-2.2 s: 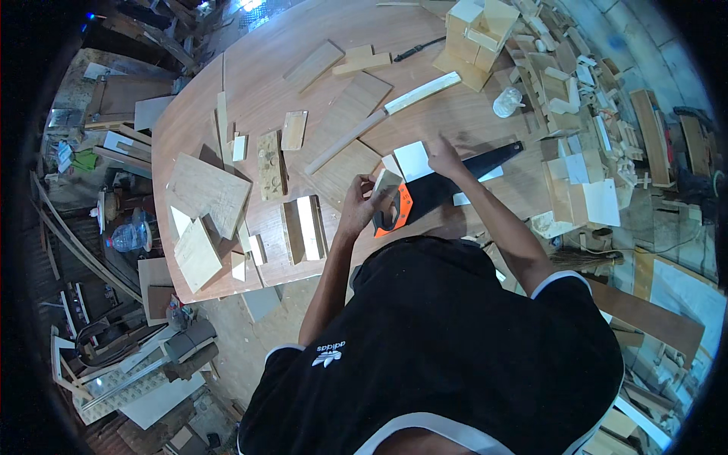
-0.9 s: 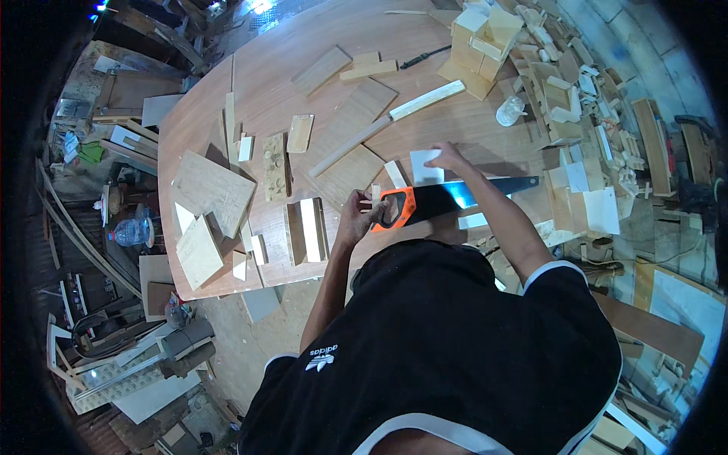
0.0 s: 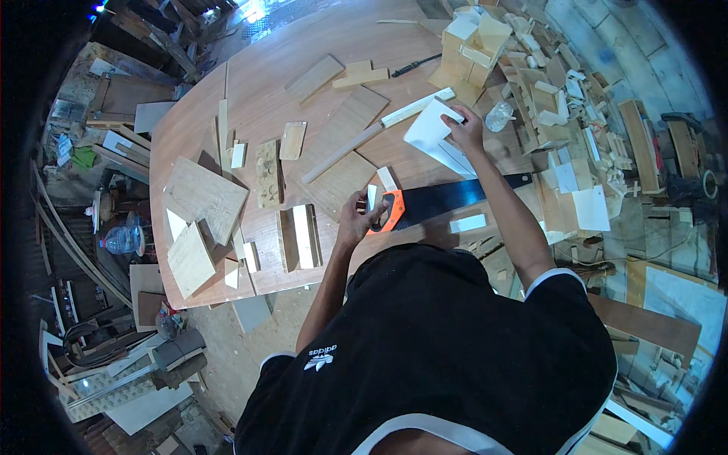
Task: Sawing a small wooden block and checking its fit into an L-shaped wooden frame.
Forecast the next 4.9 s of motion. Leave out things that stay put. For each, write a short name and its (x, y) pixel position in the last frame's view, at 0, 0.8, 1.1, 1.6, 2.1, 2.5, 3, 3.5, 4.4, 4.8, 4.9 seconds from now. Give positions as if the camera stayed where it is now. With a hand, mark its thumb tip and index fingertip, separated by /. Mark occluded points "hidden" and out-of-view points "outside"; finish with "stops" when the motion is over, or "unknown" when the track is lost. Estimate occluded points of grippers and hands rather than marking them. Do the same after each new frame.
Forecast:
small white-faced wooden block: (373, 197) (371, 188) (380, 162) (416, 163) (461, 188) (495, 208) (500, 199) (495, 195) (509, 193) (539, 181) (528, 185)
L-shaped white wooden frame: (438, 136) (423, 110) (421, 153) (424, 215) (464, 246) (485, 259) (492, 250) (489, 246) (479, 240) (471, 224) (467, 226)
left hand: (387, 203)/(372, 194) (387, 196)/(367, 179) (396, 176)/(368, 142) (424, 186)/(408, 145) (458, 209)/(455, 169) (495, 229)/(499, 188) (500, 220)/(508, 184) (496, 216)/(498, 174) (502, 225)/(500, 159) (504, 196)/(507, 140) (499, 203)/(510, 149)
right hand: (440, 117)/(448, 108) (445, 100)/(454, 88) (433, 125)/(440, 104) (447, 162)/(442, 141) (467, 211)/(477, 176) (504, 220)/(520, 188) (512, 209)/(523, 184) (510, 203)/(518, 178) (530, 200)/(540, 177) (565, 195)/(563, 168) (557, 199)/(555, 171)

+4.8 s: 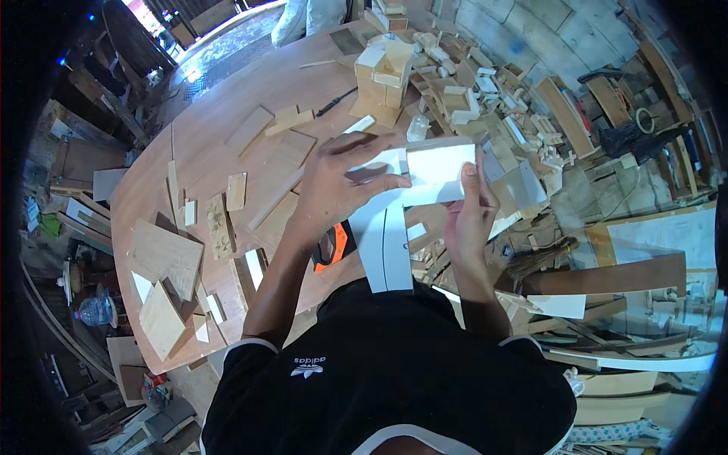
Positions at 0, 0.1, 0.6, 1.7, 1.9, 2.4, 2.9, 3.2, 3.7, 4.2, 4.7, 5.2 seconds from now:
small white-faced wooden block: (440, 163) (431, 169) (423, 175) (421, 189) (420, 186) (412, 170) (412, 171) (419, 180) (425, 188) (408, 181) (379, 173) (362, 204)
L-shaped white wooden frame: (383, 216) (380, 219) (374, 227) (375, 235) (374, 233) (370, 221) (369, 219) (369, 221) (370, 228) (365, 225) (362, 221) (383, 251)
left hand: (407, 184)/(398, 135) (406, 192)/(402, 142) (394, 199)/(398, 158) (392, 210)/(398, 172) (391, 207)/(398, 169) (388, 193)/(389, 157) (373, 179)/(372, 148) (374, 170)/(373, 157) (379, 181)/(370, 174) (381, 191)/(365, 173) (355, 189)/(349, 172) (362, 211)/(367, 195)
right hand: (469, 168)/(466, 147) (463, 173)/(460, 153) (451, 180)/(454, 160) (447, 199)/(452, 176) (445, 195)/(451, 173) (436, 176)/(442, 157) (435, 176)/(442, 157) (442, 185)/(448, 165) (452, 194)/(457, 170) (434, 188)/(449, 161) (401, 179)/(414, 149) (374, 208)/(372, 172)

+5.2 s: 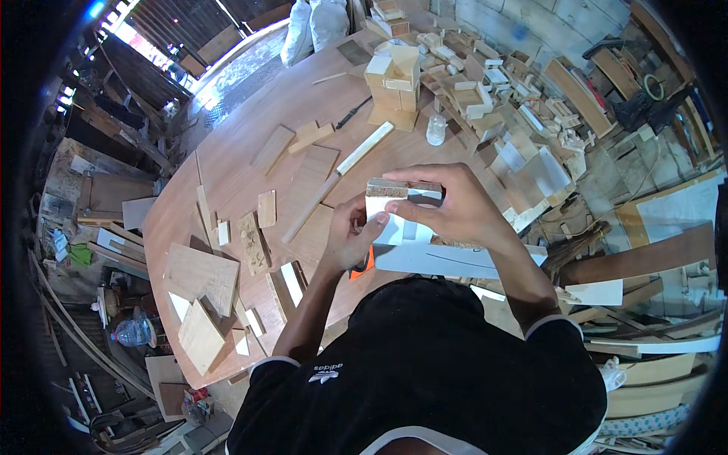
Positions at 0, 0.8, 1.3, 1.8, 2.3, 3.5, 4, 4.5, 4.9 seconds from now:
small white-faced wooden block: (384, 207) (384, 220) (371, 151) (389, 183) (394, 174) (394, 181) (389, 181) stops
L-shaped white wooden frame: (409, 250) (395, 270) (353, 219) (365, 231) (366, 229) (361, 237) stops
left hand: (385, 214)/(389, 198) (390, 223)/(385, 219) (374, 177)/(366, 151) (362, 210)/(366, 168) (364, 199)/(368, 168) (362, 203)/(369, 174) (360, 204)/(365, 175) (358, 202)/(361, 171) (359, 201)/(358, 163)
right hand: (395, 209)/(389, 175) (403, 219)/(409, 206) (380, 173)/(388, 119) (406, 187)/(418, 146) (410, 175)/(419, 139) (408, 184)/(422, 145) (404, 184)/(417, 148) (400, 181)/(412, 146) (401, 179)/(412, 144)

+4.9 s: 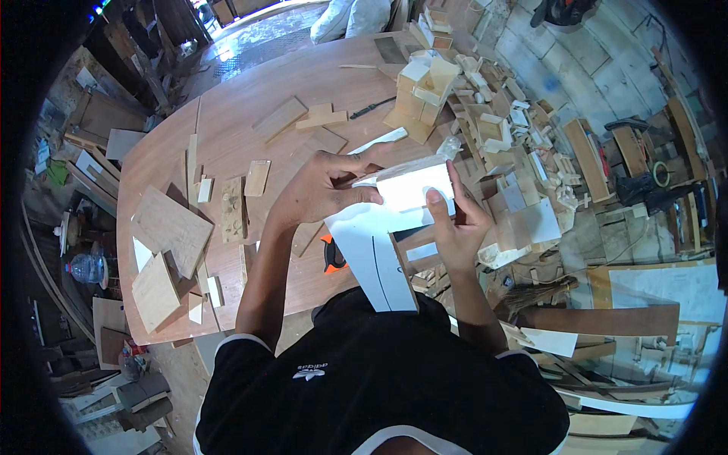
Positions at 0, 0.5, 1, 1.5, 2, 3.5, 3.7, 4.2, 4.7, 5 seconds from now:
small white-faced wooden block: (414, 185) (414, 190) (403, 192) (400, 194) (405, 192) (399, 179) (397, 177) (394, 170) (348, 168) (335, 198)
L-shaped white wooden frame: (366, 233) (368, 235) (368, 237) (373, 237) (373, 237) (367, 229) (366, 227) (376, 234) (393, 196) (399, 218)
left hand: (378, 201)/(388, 162) (384, 206)/(387, 166) (371, 204)/(377, 170) (367, 205)/(372, 168) (375, 202)/(379, 170) (375, 188)/(376, 165) (373, 186)/(373, 163) (394, 197)/(393, 146) (339, 170)/(356, 176) (305, 187)/(356, 180)
right hand: (428, 193)/(447, 163) (428, 198)/(448, 165) (416, 202)/(462, 158) (412, 210)/(445, 194) (419, 205)/(449, 200) (417, 188)/(444, 191) (413, 184)/(442, 177) (402, 178)/(433, 162) (425, 161)/(439, 150) (391, 183)/(392, 175)

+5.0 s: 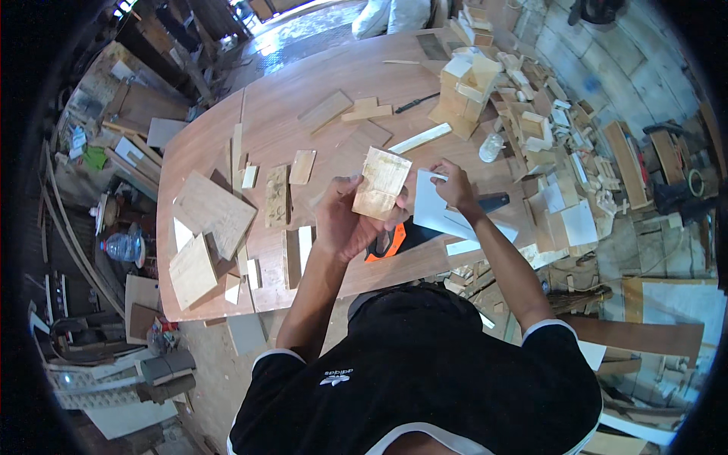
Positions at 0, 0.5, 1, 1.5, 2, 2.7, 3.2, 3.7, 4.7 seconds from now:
small white-faced wooden block: (381, 184) (360, 207) (334, 208) (347, 200) (350, 210) (431, 260) (441, 268) (439, 267) hidden
L-shaped white wooden frame: (441, 212) (432, 192) (425, 187) (431, 189) stops
hand saw with orange and black handle: (419, 231) (419, 231) (419, 231) (428, 222) (416, 237) (469, 353) (495, 336) (503, 324) (488, 291)
left hand: (353, 173)/(401, 169) (362, 217)/(366, 191) (351, 225)/(327, 187) (348, 217)/(345, 177) (343, 226)/(360, 192) (424, 258)/(442, 258) (443, 265)/(455, 264) (451, 262)/(458, 263) (459, 264)/(461, 262)
right hand: (434, 177)/(436, 169) (400, 178)/(393, 170) (397, 176)/(390, 169) (366, 245)/(375, 227) (372, 242)/(390, 232) (411, 377)/(419, 374) (439, 332)/(439, 335) (432, 311)/(434, 315) (476, 272)/(476, 276)

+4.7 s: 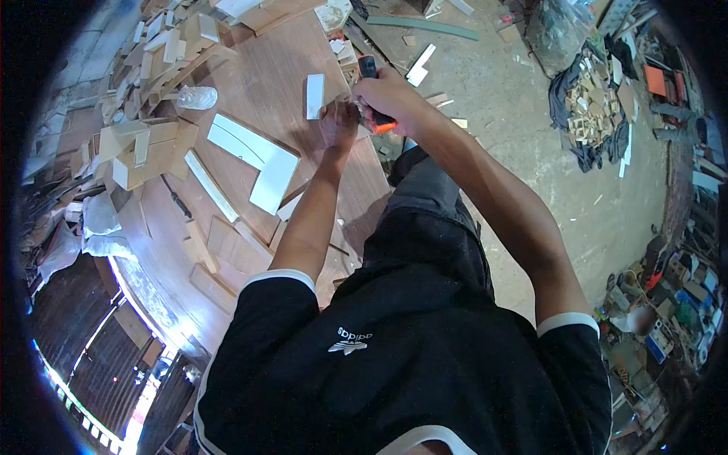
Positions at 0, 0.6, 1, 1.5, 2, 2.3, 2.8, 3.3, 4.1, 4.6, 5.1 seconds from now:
hand saw with orange and black handle: (373, 97) (352, 91) (351, 89) (356, 87) (350, 93) (356, 91) (350, 83) (355, 80) (359, 86) stops

